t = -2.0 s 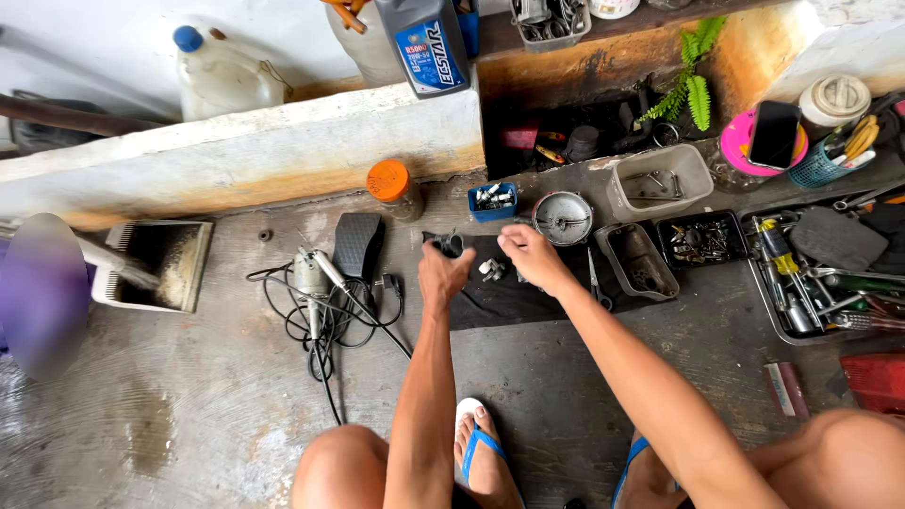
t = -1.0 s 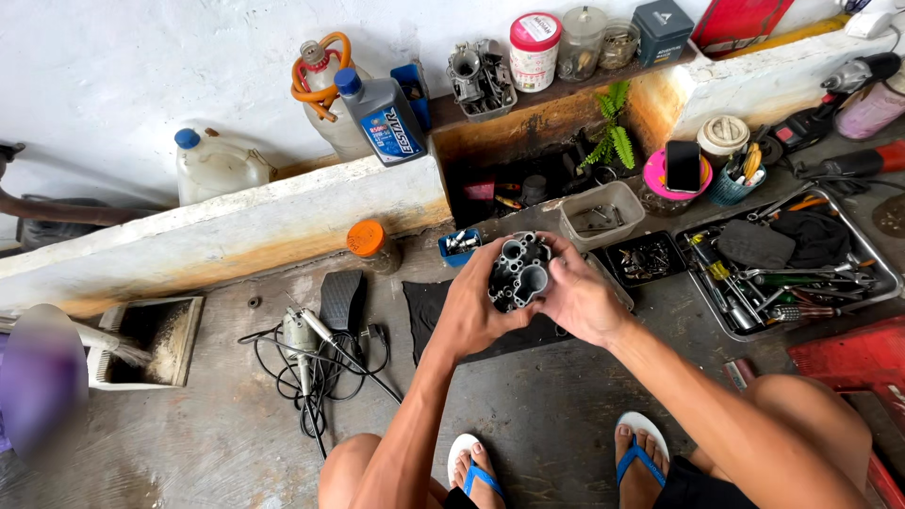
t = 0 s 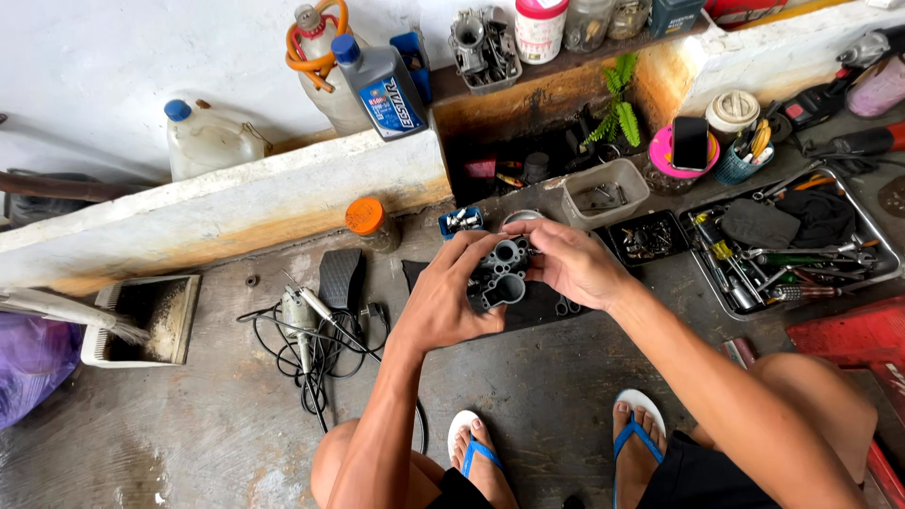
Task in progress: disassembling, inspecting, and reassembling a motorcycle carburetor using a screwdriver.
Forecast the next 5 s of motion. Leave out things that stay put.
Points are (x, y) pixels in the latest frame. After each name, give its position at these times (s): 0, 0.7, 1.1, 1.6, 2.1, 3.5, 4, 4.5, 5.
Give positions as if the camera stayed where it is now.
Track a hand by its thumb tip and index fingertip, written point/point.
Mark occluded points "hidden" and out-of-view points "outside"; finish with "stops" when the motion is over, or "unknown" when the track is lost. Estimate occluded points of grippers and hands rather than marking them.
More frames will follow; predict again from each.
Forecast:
gray metal carburetor body: (501, 271) (501, 243) (520, 247) (649, 239) (778, 227) (669, 206) (553, 214) (464, 211) (438, 214)
screwdriver with translucent yellow and black handle: (718, 250) (718, 250) (718, 250) hidden hidden (716, 221) (743, 143) (617, 213) (580, 239)
left hand: (502, 312)/(505, 236) (464, 242)/(443, 244) (508, 218)/(502, 230) (664, 199)/(650, 218) (812, 187)/(756, 210) (678, 170)/(646, 198) (533, 182)/(553, 194) (437, 185)/(453, 193) (405, 194)/(431, 203)
right hand: (538, 233)/(506, 229) (528, 232)/(524, 217) (535, 245)/(536, 226) (675, 237)/(675, 224) (843, 213)/(830, 215) (720, 232)/(744, 216) (786, 127)/(859, 78) (667, 211)/(662, 228) (606, 256)/(611, 227)

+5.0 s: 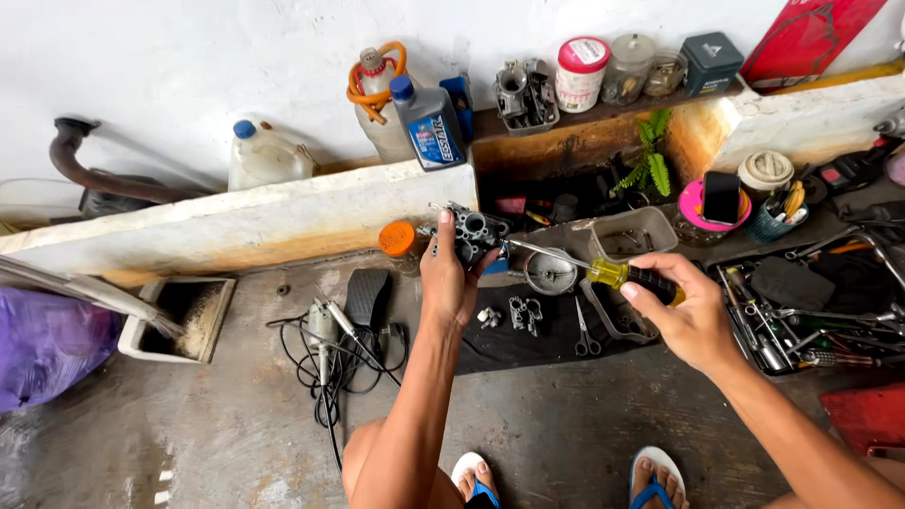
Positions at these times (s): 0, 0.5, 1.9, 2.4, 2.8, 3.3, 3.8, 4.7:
gray metal carburetor body: (472, 233) (476, 231) (477, 228) (490, 228) (509, 252) (518, 255) (514, 255) (511, 257)
screwdriver with translucent yellow and black handle: (605, 271) (608, 272) (600, 282) (612, 281) (630, 297) (632, 292) (634, 290) (623, 291)
left hand: (445, 211)/(466, 223) (446, 212)/(470, 220) (454, 206)/(470, 220) (469, 207)/(482, 221) (488, 231)/(500, 243) (500, 238)/(497, 244) stops
right hand: (630, 287)/(637, 260) (634, 292)/(640, 269) (621, 304)/(627, 277) (624, 294)/(614, 275) (646, 311)/(627, 288) (652, 298)/(635, 291) (652, 299)/(634, 291) (633, 300)/(621, 294)

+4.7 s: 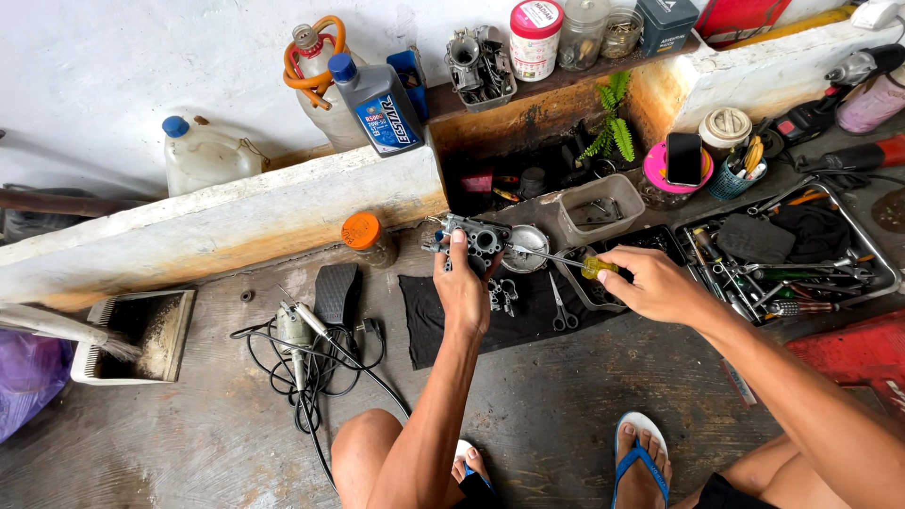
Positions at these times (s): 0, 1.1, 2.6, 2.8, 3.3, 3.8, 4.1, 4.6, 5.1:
gray metal carburetor body: (477, 242) (476, 242) (474, 242) (473, 241) (469, 242) (470, 235) (491, 260) (477, 304) (458, 318)
screwdriver with translucent yellow and black handle: (594, 267) (599, 270) (597, 272) (596, 273) (591, 275) (595, 261) (556, 292) (532, 297) (535, 297)
left hand: (457, 228)/(459, 233) (455, 230)/(463, 238) (455, 232)/(459, 234) (455, 233)/(455, 233) (448, 233)/(455, 233) (448, 223)/(459, 231) (477, 243)/(472, 255) (466, 296)/(462, 319) (442, 311)/(444, 331)
right hand: (605, 275)/(592, 269) (613, 278)/(594, 274) (610, 281)/(593, 269) (605, 288)/(590, 264) (598, 288)/(580, 265) (596, 276)/(589, 262) (554, 303)/(558, 286) (535, 301)/(538, 290) (542, 304)/(543, 288)

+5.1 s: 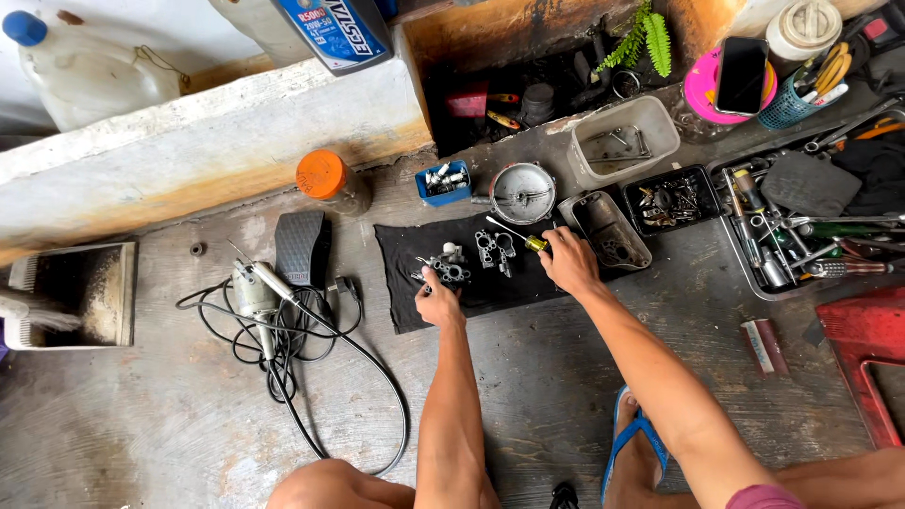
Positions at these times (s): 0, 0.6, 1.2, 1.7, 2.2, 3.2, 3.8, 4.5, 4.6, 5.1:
gray metal carburetor body: (444, 274) (453, 279) (466, 285) (466, 285) (466, 285) (466, 285) (453, 275) (454, 274) (460, 273) (466, 254)
long thin screwdriver with gray and yellow handle: hidden hidden hidden hidden hidden (750, 151) (590, 191) (596, 191) (600, 186) (611, 184)
left hand: (426, 266)/(429, 285) (437, 281)/(442, 295) (445, 277)/(438, 285) (651, 206)/(653, 205) (712, 212)/(712, 205) (589, 208)/(587, 195) (470, 313)/(463, 262) (471, 311)/(451, 269) (479, 302)/(451, 266) (481, 280)/(448, 245)
right hand: (542, 255)/(544, 236) (546, 240)/(551, 223) (568, 237)/(572, 221) (686, 252)/(686, 244) (737, 201)/(754, 181) (742, 163)/(775, 128) (609, 176)/(641, 149) (615, 173)/(646, 147) (620, 168)/(649, 143) (638, 162)/(663, 142)

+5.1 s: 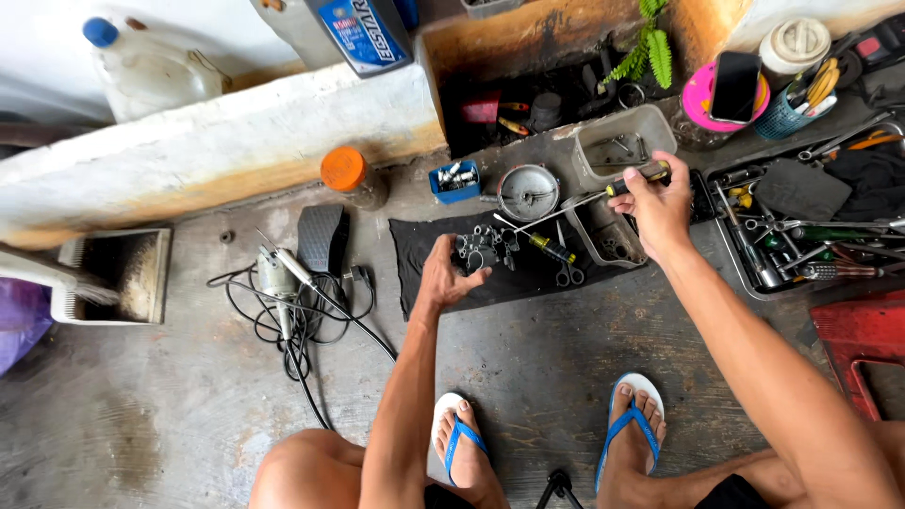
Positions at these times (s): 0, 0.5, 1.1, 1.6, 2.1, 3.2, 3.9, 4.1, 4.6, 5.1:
gray metal carburetor body: (477, 250) (489, 187) (520, 208) (486, 227) (484, 245) (475, 257) (483, 260) (486, 262) stops
long thin screwdriver with gray and yellow handle: (612, 189) (697, 108) (792, 106) (703, 128) (650, 159) (618, 203) (561, 234) (560, 240) (556, 246) (544, 248)
left hand: (489, 275)/(460, 242) (498, 226)/(477, 155) (518, 250)/(519, 164) (491, 263)/(485, 191) (485, 280)/(475, 214) (477, 288)/(465, 234) (503, 287)/(463, 246) (507, 285)/(464, 250) (516, 286)/(475, 252) (518, 284)/(473, 249)
right hand: (637, 170)/(661, 152) (735, 94)/(768, 66) (856, 93)/outside (751, 118)/(819, 66) (694, 148)/(753, 90) (669, 184)/(719, 172) (584, 232)/(632, 193) (584, 234)/(609, 184) (581, 239)/(609, 184) (552, 250)/(579, 203)

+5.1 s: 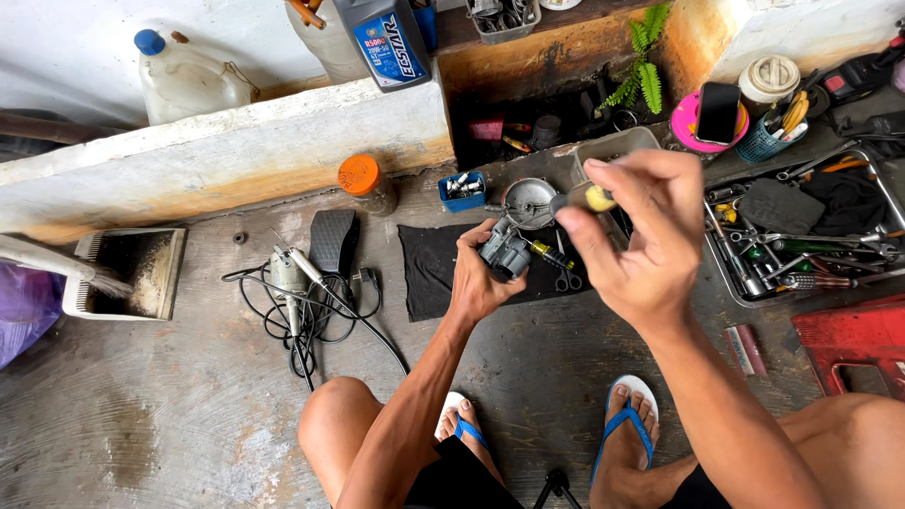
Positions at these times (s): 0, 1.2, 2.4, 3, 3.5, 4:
long thin screwdriver with gray and yellow handle: (563, 205) (562, 205) (565, 200) (560, 197) (567, 181) (616, 169)
right hand: (570, 207)/(593, 166) (575, 202)/(581, 162) (584, 196)/(594, 142) (568, 196)/(590, 148) (587, 165)/(607, 127) (679, 139)/(702, 118)

